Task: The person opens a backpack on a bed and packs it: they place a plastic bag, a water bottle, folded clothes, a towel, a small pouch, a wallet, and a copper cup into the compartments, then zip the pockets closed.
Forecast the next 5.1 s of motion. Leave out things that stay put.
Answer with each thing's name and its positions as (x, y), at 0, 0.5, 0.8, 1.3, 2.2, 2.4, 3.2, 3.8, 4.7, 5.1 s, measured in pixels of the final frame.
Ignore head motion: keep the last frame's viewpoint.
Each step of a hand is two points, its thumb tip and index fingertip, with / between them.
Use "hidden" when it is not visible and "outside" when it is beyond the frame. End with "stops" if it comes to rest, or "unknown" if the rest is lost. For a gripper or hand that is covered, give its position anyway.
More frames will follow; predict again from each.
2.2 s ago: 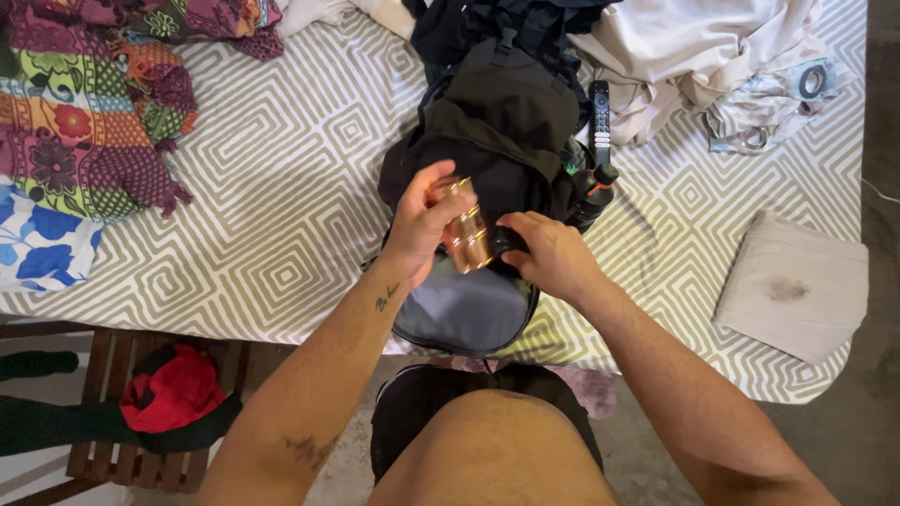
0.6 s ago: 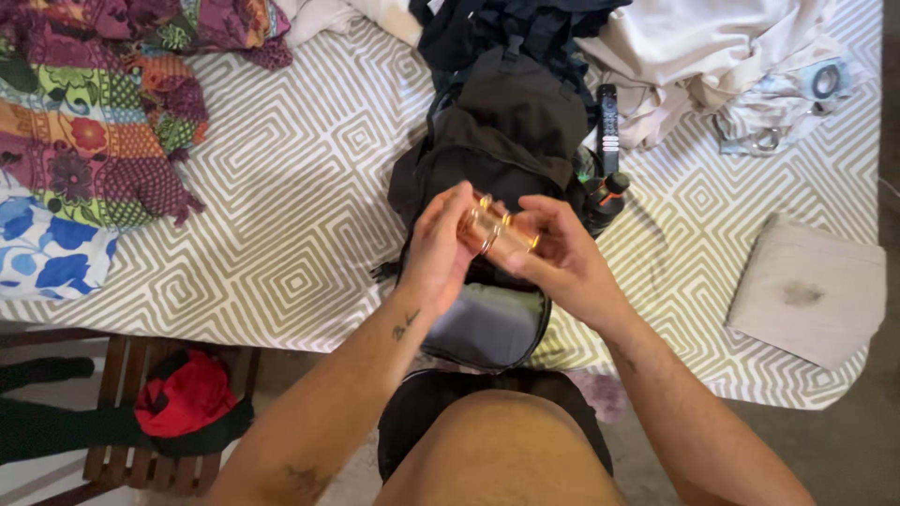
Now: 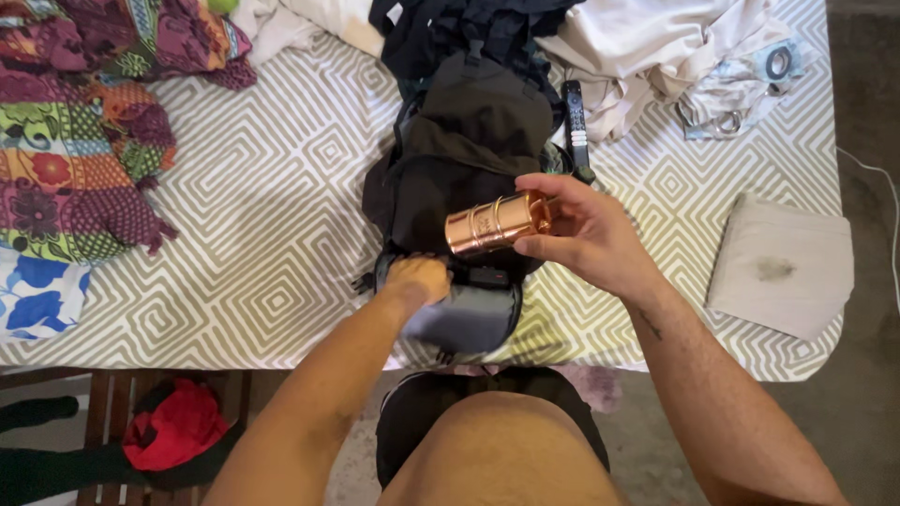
shiny copper cup: (495, 225) (497, 248) (494, 241) (477, 253) (436, 267) (441, 282) hidden hidden hidden hidden
black leather wallet: hidden hidden hidden (425, 270) (373, 236) (391, 233) (522, 186) (499, 221) (465, 264) hidden
grey deodorant stick: hidden hidden hidden hidden (364, 184) (382, 180) (453, 195) (440, 188) (413, 243) (414, 245)
left hand: (448, 274)/(443, 268) (438, 281)/(449, 265) (446, 284)/(448, 280) (415, 294)/(422, 258) (379, 230)/(382, 210) (398, 224)/(400, 202) (439, 169)/(466, 173) (459, 202)/(454, 170) (427, 249)/(415, 235) (430, 251)/(423, 232)
right hand: (524, 246)/(518, 187) (523, 267)/(514, 215) (512, 260)/(510, 209) (498, 268)/(498, 226) (444, 295)/(429, 279) (439, 289)/(431, 281) (565, 202)/(562, 188) (537, 216)/(546, 161) (486, 272)/(477, 261) (508, 287)/(498, 278)

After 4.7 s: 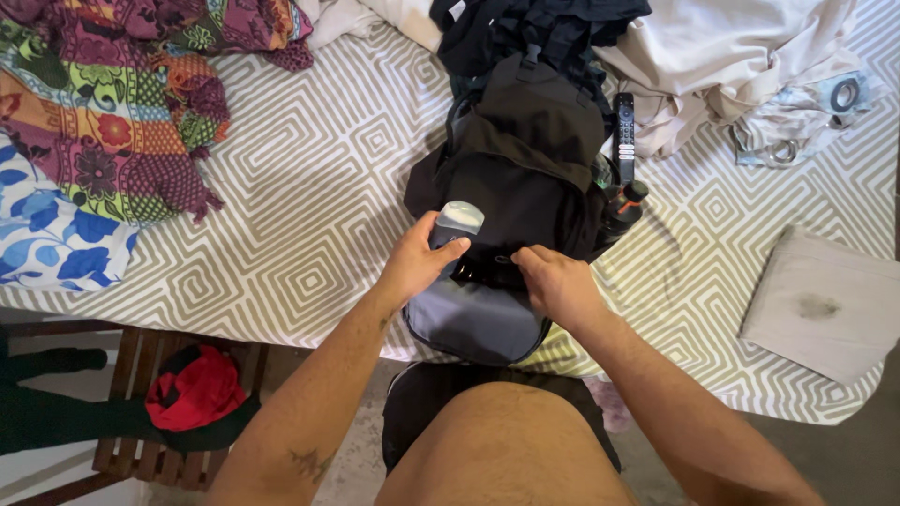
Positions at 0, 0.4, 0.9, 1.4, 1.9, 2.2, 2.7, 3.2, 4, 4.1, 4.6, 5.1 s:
grey deodorant stick: (454, 235) (456, 237) (500, 246) (561, 218) (585, 215) (567, 234) (459, 240) (448, 246) (452, 258) (452, 258) hidden hidden
black backpack: (510, 194) (510, 194) (510, 194) (508, 200) (513, 199) (517, 204) (512, 192) (494, 186) (507, 192) (518, 195) (543, 190) (542, 185)
left hand: (468, 242)/(456, 228) (471, 244)/(465, 225) (502, 256)/(500, 228) (489, 259)/(465, 262) (457, 272)/(452, 260) (474, 286)/(485, 262) (498, 302)/(489, 271) (492, 315)/(481, 277) (435, 280)/(446, 281) (442, 275)/(454, 279) (473, 227)/(482, 234) (456, 208)/(470, 226)
right hand: (523, 272)/(516, 259) (541, 291)/(532, 280) (507, 266)/(509, 238) (566, 225)/(568, 194) (600, 224)/(625, 154) (575, 230)/(602, 188) (466, 251)/(468, 214) (457, 259)/(451, 233) (479, 262)/(473, 237) (533, 243)/(533, 223) (576, 284)/(573, 275) (591, 255)/(587, 275)

